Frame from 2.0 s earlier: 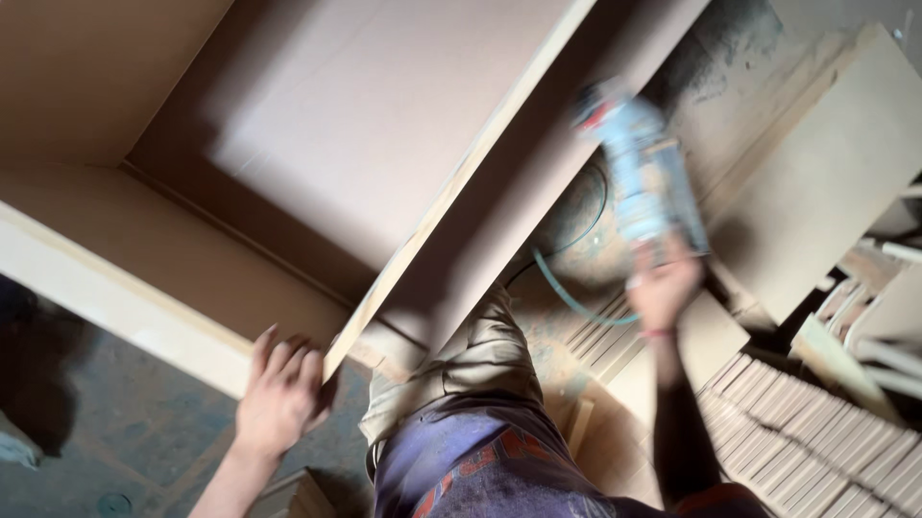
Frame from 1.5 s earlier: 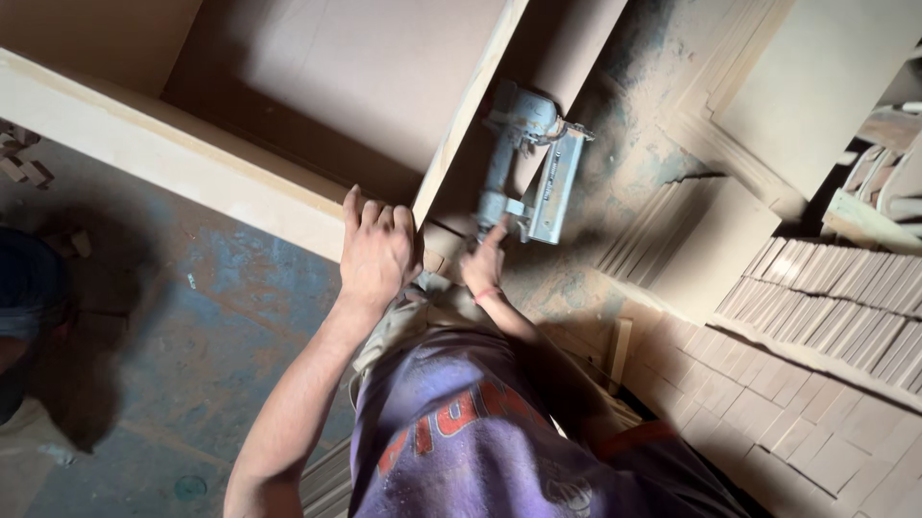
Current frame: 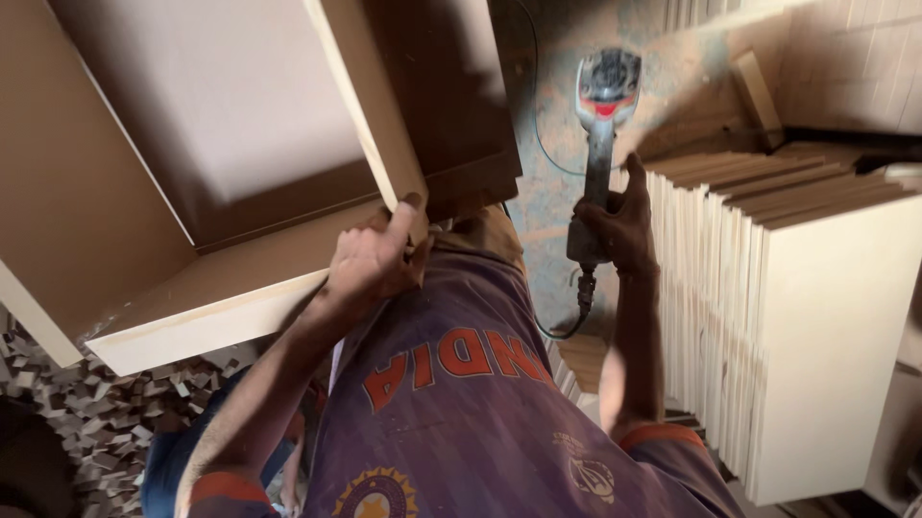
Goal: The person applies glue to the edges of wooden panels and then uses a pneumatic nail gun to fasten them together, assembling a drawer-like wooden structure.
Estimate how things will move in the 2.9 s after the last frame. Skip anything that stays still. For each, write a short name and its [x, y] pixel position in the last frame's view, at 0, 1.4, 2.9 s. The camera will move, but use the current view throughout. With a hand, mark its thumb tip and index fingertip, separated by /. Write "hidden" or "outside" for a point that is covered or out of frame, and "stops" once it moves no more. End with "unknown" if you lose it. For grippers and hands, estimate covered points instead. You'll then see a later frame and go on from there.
pneumatic nail gun: [602, 129] [526, 98] outside
left hand: [425, 243]/[414, 200] [409, 222]/[401, 197] [435, 235]/[433, 220]
right hand: [583, 209]/[628, 152] [521, 125]/[527, 119] [363, 54]/outside

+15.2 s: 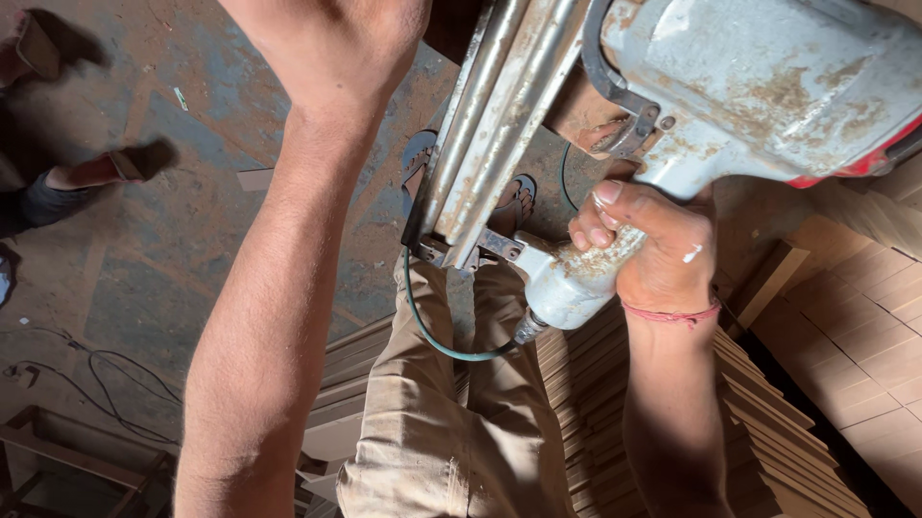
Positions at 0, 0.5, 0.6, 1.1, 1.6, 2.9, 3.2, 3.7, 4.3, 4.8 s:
pneumatic nail gun: [663, 122] [698, 112] [700, 109] [721, 121] [717, 111] [843, 131] [888, 151] [906, 156] [673, 431] [377, 372]
right hand: [613, 195]/[606, 145] [627, 180]/[635, 147] [630, 177]/[638, 145] [645, 208]/[668, 160] [629, 204]/[644, 160] [703, 258]/[708, 177] [707, 291]/[723, 213] [729, 298]/[789, 233] [627, 440]/[664, 423] [347, 334]/[365, 332]

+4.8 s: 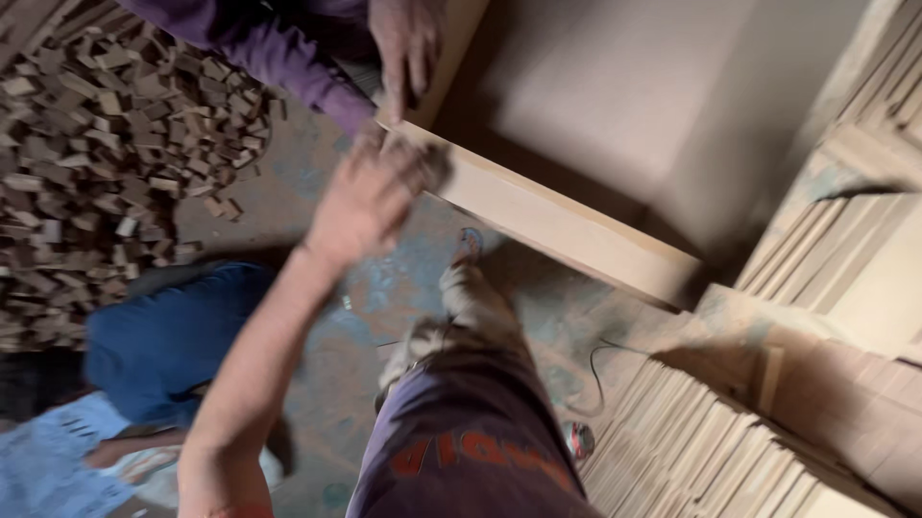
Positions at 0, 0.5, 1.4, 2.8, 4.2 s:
pneumatic nail gun: [578, 440] [470, 367] [267, 282] [254, 96] [252, 83]
left hand: [404, 203]/[423, 165] [373, 124]/[394, 106] [341, 155]/[410, 210] [329, 167]/[365, 230] [333, 173]/[355, 240]
right hand: [558, 420]/[561, 421] [462, 359]/[459, 360] [258, 272]/[252, 279] [265, 60]/[273, 70] [272, 49]/[280, 65]

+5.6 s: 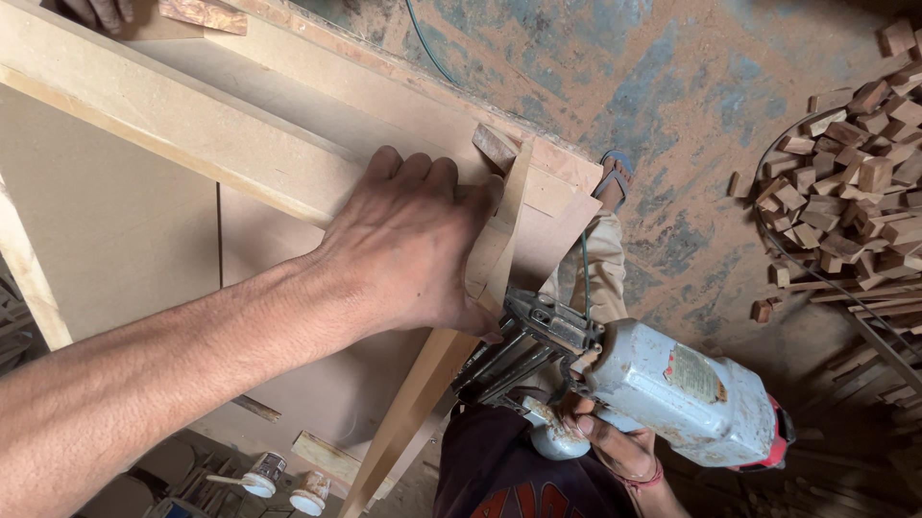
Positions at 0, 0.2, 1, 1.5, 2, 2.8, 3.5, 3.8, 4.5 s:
left hand: [482, 338]/[467, 206] [479, 332]/[467, 190] [441, 289]/[455, 171] [443, 324]/[446, 201] [451, 322]/[461, 197] [460, 337]/[467, 196] [459, 356]/[457, 204] [458, 358]/[453, 207] [463, 357]/[459, 200]
right hand: [585, 423]/[581, 404] [584, 424]/[591, 366] [582, 391]/[588, 333] [581, 408]/[587, 350] [585, 431]/[583, 382] [584, 421]/[582, 374] [580, 428]/[585, 377] [580, 427]/[579, 381] [575, 421]/[590, 361]

